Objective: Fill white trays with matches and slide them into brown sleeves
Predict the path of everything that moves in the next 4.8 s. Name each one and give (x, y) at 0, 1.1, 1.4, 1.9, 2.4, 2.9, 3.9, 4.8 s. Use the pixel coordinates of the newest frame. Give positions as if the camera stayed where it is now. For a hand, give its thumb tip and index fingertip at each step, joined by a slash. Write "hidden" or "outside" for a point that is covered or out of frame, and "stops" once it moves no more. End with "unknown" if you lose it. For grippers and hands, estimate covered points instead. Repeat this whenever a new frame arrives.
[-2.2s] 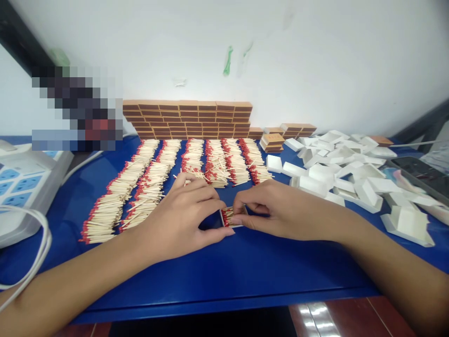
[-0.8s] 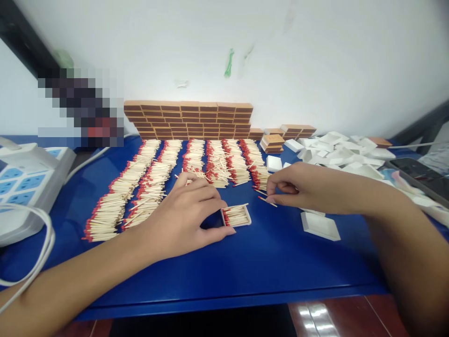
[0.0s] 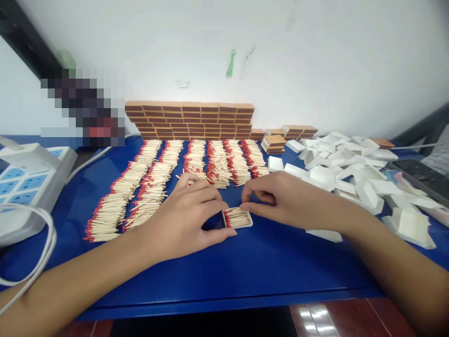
right hand: (244, 207)/(254, 210) (268, 203)/(282, 206) (262, 196)/(273, 197) (263, 201)/(275, 202) (266, 201)/(274, 203) (262, 198)/(273, 203) (271, 193)/(280, 198) (270, 199)/(280, 203)

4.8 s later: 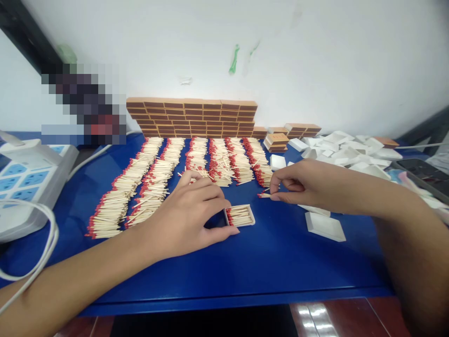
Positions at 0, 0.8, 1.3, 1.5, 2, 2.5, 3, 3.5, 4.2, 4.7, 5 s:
pinch of red-tipped matches: (266, 196) (243, 210) (239, 211) (237, 214) hidden hidden hidden hidden hidden hidden hidden
pinch of red-tipped matches: hidden hidden hidden hidden (267, 198) (269, 194) (270, 195) (259, 198) (243, 208) (238, 212) (238, 213)
right hand: (273, 197)/(282, 201) (253, 211)/(255, 210) (248, 216)/(258, 218) (245, 215)/(252, 215) (272, 198)/(278, 201) (270, 195)/(270, 192) (268, 194)/(271, 195) (261, 198)/(266, 201) (250, 209)/(256, 210) (245, 216)/(250, 217) (245, 215)/(254, 218)

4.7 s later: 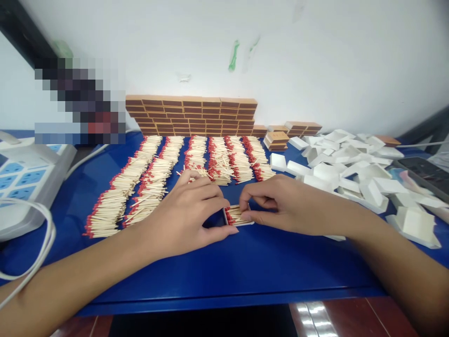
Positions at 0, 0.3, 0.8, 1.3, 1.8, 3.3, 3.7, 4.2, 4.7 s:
pinch of red-tipped matches: hidden hidden hidden (269, 188) (270, 190) (235, 207) (238, 207) (238, 209) hidden
right hand: (244, 216)/(249, 216) (244, 215)/(253, 217) (244, 211)/(251, 214) (272, 189)/(281, 191) (272, 193)/(274, 190) (241, 208)/(244, 210) (245, 203)/(254, 206) (244, 207)/(252, 207) (265, 155)/(270, 163)

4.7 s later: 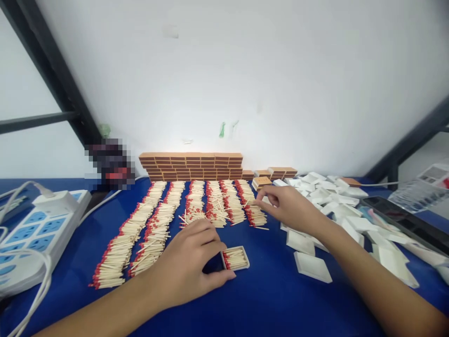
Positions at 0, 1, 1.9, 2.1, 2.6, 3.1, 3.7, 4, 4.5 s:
white matchbox tray: (236, 259) (216, 213) (221, 242) hidden hidden hidden hidden hidden hidden
brown matchbox sleeve: (262, 181) (242, 213) (225, 238) (225, 255) (263, 164) (264, 164) (265, 169) stops
left hand: (235, 274)/(228, 256) (214, 222)/(207, 212) (229, 262)/(218, 229) (234, 293)/(211, 238) (219, 233)/(215, 226) (215, 233)/(218, 227) (216, 233)/(220, 229) stops
right hand: (255, 201)/(260, 207) (241, 227)/(236, 206) (227, 255)/(213, 224) (228, 274)/(209, 239) (258, 171)/(258, 163) (262, 168)/(262, 164) (264, 170)/(261, 171) (263, 173)/(259, 170) (263, 173)/(254, 176)

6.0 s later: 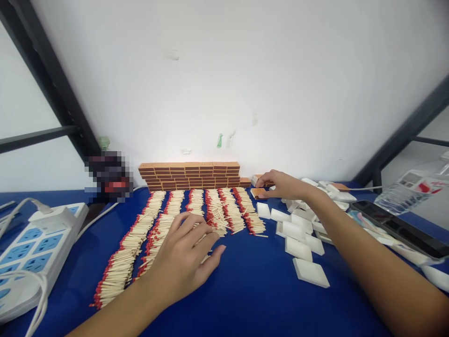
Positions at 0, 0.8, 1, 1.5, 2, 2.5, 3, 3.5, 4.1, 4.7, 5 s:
white matchbox tray: (264, 211) (255, 246) (247, 268) (243, 265) (242, 263) (240, 261) (240, 260) (236, 254) stops
pinch of red-tipped matches: hidden hidden hidden (261, 236) (258, 234) (258, 236) (259, 238) (239, 252) (237, 258) stops
left hand: (221, 243)/(224, 239) (228, 255)/(229, 240) (242, 286)/(239, 251) (237, 275)/(240, 269) (236, 272)/(239, 270) (234, 271)/(239, 265) (234, 270)/(241, 260) (230, 263)/(237, 236) (228, 263)/(234, 235) stops
right hand: (256, 196)/(258, 193) (251, 227)/(252, 235) (251, 242)/(248, 247) (267, 237)/(270, 241) (264, 233)/(267, 237) (265, 237)/(269, 241) (260, 239)/(266, 242) (240, 251)/(245, 253) (244, 232)/(244, 236) (251, 237)/(254, 241) (251, 235)/(253, 239)

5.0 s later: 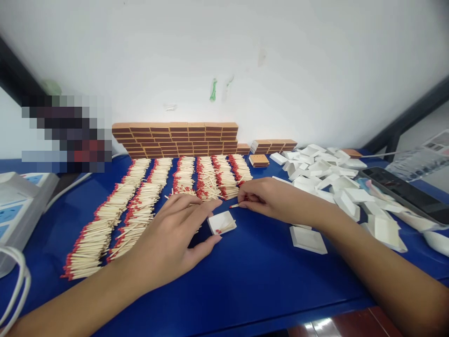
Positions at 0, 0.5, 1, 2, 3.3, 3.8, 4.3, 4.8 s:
pinch of red-tipped matches: hidden hidden hidden (232, 200) (220, 222) hidden hidden hidden
right hand: (243, 204)/(245, 208) (241, 206)/(245, 208) (237, 210)/(241, 213) (239, 198)/(240, 202) (229, 220)/(232, 223) (239, 198)/(240, 201) (241, 198)/(241, 201) (238, 202)/(241, 205)

